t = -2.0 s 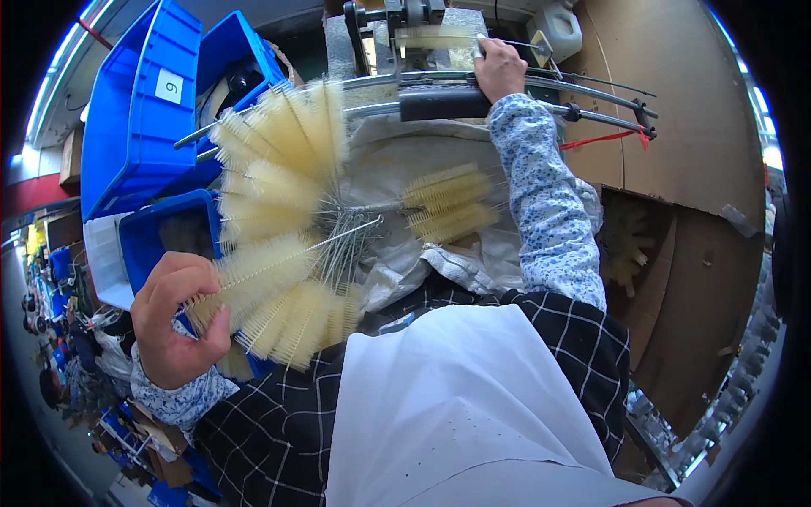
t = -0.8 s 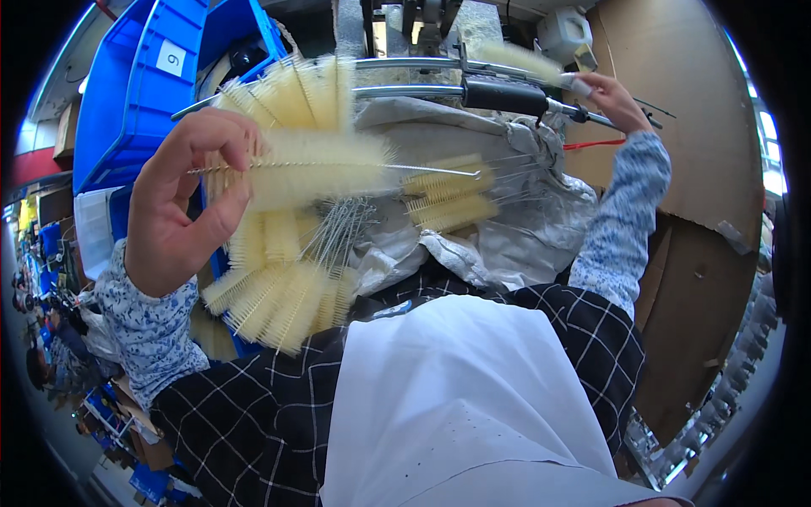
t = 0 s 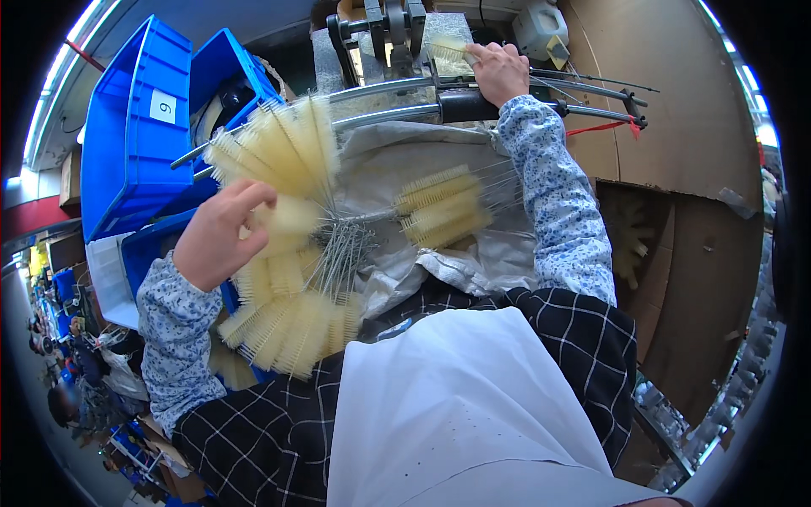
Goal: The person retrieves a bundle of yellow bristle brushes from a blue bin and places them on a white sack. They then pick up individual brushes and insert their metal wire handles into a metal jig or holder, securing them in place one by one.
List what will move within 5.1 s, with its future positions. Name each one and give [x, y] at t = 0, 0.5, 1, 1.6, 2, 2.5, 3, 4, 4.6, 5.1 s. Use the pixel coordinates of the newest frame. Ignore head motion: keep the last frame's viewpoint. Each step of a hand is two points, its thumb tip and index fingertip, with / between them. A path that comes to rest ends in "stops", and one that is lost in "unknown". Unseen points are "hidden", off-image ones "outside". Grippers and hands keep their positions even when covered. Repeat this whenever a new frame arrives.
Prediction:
yellow bristle brush with wire handle: [451, 49] [449, 42] [463, 41] [370, 50] [435, 43] [490, 48] [446, 173] stops
yellow bristle brush with wire handle: [281, 218] [244, 205] [244, 203] [251, 206] [249, 202] [301, 190] [417, 76] [447, 49] [447, 42] [439, 42]
yellow bristle brush with wire handle: hidden hidden hidden hidden hidden hidden hidden [245, 235] [275, 230] [249, 228]
sliding metal jig with black grip: [476, 105] [476, 105] [479, 105] [379, 118] [447, 106] [478, 106] [478, 106] [478, 106] [478, 106] [455, 106]
left hand: [257, 231]/[267, 202] [184, 231]/[180, 190] [183, 236]/[179, 195] [199, 235]/[195, 192] [197, 233]/[191, 195] [258, 201]/[256, 168] [289, 223]/[295, 172] [207, 264]/[199, 232] [234, 255]/[234, 223] [209, 263]/[202, 228]
right hand: [476, 59]/[469, 46] [475, 49]/[457, 37] [500, 56]/[505, 41] [416, 60]/[416, 49] [477, 58]/[476, 47] [549, 71]/[536, 59] [455, 98]/[441, 79] [470, 58]/[464, 46] [475, 51]/[464, 30] [482, 57]/[484, 41]

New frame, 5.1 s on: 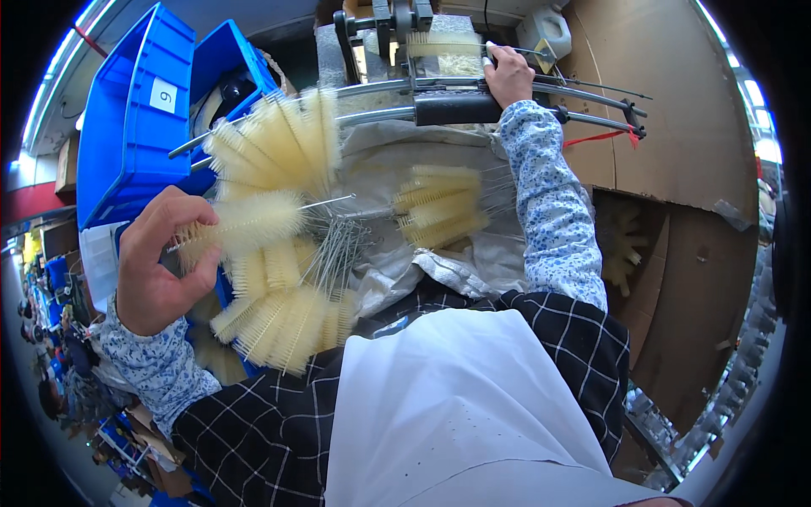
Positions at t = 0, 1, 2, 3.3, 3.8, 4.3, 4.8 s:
yellow bristle brush with wire handle: [445, 44] [467, 44] [447, 181] stops
yellow bristle brush with wire handle: [250, 222] [267, 170] [454, 54] [449, 53] [456, 44] [431, 43] [391, 47]
yellow bristle brush with wire handle: hidden hidden [264, 169] [248, 175] [258, 174] [247, 175] [264, 170]
sliding metal jig with black grip: [457, 109] [482, 106] [476, 109] [476, 109] [476, 109] [439, 109] [395, 112]
left hand: [207, 255]/[202, 219] [213, 201]/[209, 174] [243, 169]/[244, 144] [201, 178]/[197, 157] [208, 178]/[202, 155] [193, 183]/[189, 155] [208, 176]/[204, 147]
right hand: [487, 62]/[490, 45] [517, 50]/[516, 42] [482, 64]/[473, 53] [469, 61]/[464, 51] [484, 57]/[488, 32] [473, 61]/[474, 47] [441, 62]/[439, 52]

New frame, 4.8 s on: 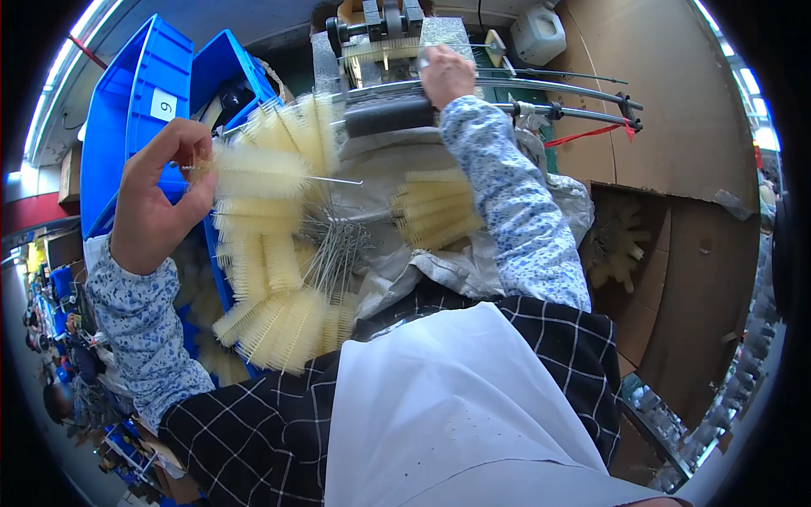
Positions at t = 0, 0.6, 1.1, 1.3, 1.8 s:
yellow bristle brush with wire handle: [383, 52] [470, 50] [450, 127] [437, 178] [437, 178]
yellow bristle brush with wire handle: [257, 172] [283, 138] [377, 148] [451, 58] [441, 53]
sliding metal jig with black grip: [389, 117] [476, 107] stops
left hand: [204, 179]/[200, 152] [214, 131]/[221, 106] [344, 154]/[340, 124] [257, 212]/[262, 171] [239, 213]/[249, 188]
right hand: [432, 65]/[430, 55] [525, 58]/[519, 51] [410, 164]/[390, 145] [478, 75]/[465, 62] [466, 62]/[455, 52]

